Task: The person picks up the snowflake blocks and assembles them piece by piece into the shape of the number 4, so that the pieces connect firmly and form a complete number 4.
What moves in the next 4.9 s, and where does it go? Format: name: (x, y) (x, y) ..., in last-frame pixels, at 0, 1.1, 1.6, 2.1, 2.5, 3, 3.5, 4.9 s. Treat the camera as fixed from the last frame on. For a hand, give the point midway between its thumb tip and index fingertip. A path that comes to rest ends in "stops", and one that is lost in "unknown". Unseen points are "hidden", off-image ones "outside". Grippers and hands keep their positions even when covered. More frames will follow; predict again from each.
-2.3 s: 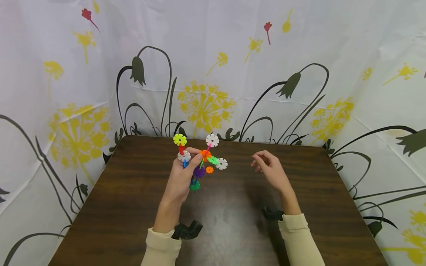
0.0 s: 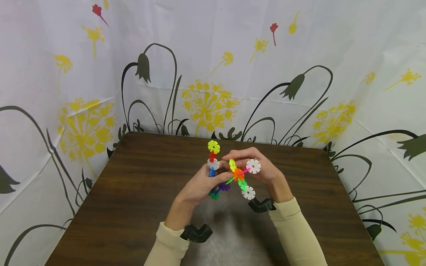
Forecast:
multicolored snowflake block assembly: (232, 178) (181, 160) (171, 155) (205, 168) (225, 187) (228, 187) (231, 186) (222, 186)
yellow snowflake block: (232, 165) (176, 150) (165, 146) (202, 157) (225, 176) (229, 176) (235, 176) (226, 175)
orange snowflake block: (212, 168) (212, 168) (211, 167) (219, 164) (229, 159) (227, 165) (229, 166) (223, 164)
left hand: (225, 171) (175, 157) (163, 151) (196, 164) (220, 179) (222, 180) (226, 179) (220, 180)
right hand: (222, 160) (215, 152) (203, 166) (211, 162) (222, 154) (221, 161) (221, 166) (218, 174)

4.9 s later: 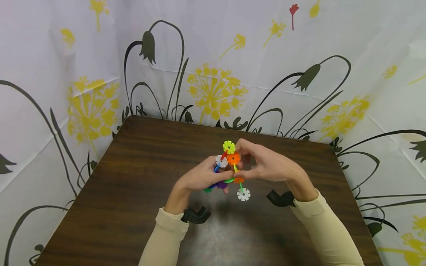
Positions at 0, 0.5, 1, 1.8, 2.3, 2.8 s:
left hand: (228, 173) (230, 174) (233, 169) (222, 155) (222, 164) (219, 159)
right hand: (227, 167) (228, 168) (229, 162) (243, 169) (238, 172) (237, 171)

